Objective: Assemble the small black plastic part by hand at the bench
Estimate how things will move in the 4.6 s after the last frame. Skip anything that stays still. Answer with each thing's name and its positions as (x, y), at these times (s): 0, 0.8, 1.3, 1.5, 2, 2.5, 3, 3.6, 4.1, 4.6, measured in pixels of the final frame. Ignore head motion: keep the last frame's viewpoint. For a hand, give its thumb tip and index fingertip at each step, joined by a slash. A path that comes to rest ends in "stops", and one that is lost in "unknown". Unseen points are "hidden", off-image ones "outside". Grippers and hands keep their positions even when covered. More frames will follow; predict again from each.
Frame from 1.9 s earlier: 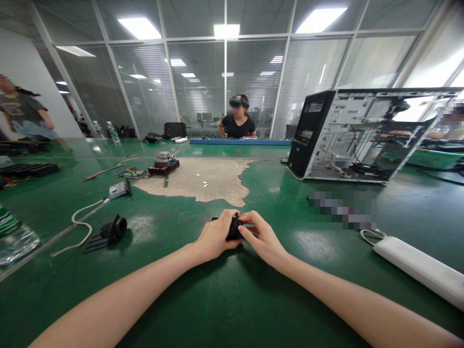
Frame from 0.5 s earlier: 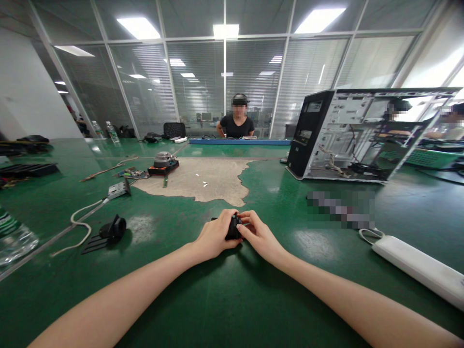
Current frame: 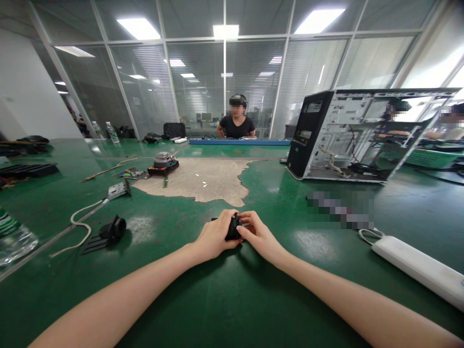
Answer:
right hand: (239, 228)/(240, 220) (246, 220)/(249, 216) (236, 229)/(238, 224) (237, 233)/(236, 225) (237, 231)/(237, 226) (238, 228)/(238, 224) (238, 226)/(239, 223) (237, 227)/(238, 221) (239, 224)/(240, 219) (239, 225)/(241, 222)

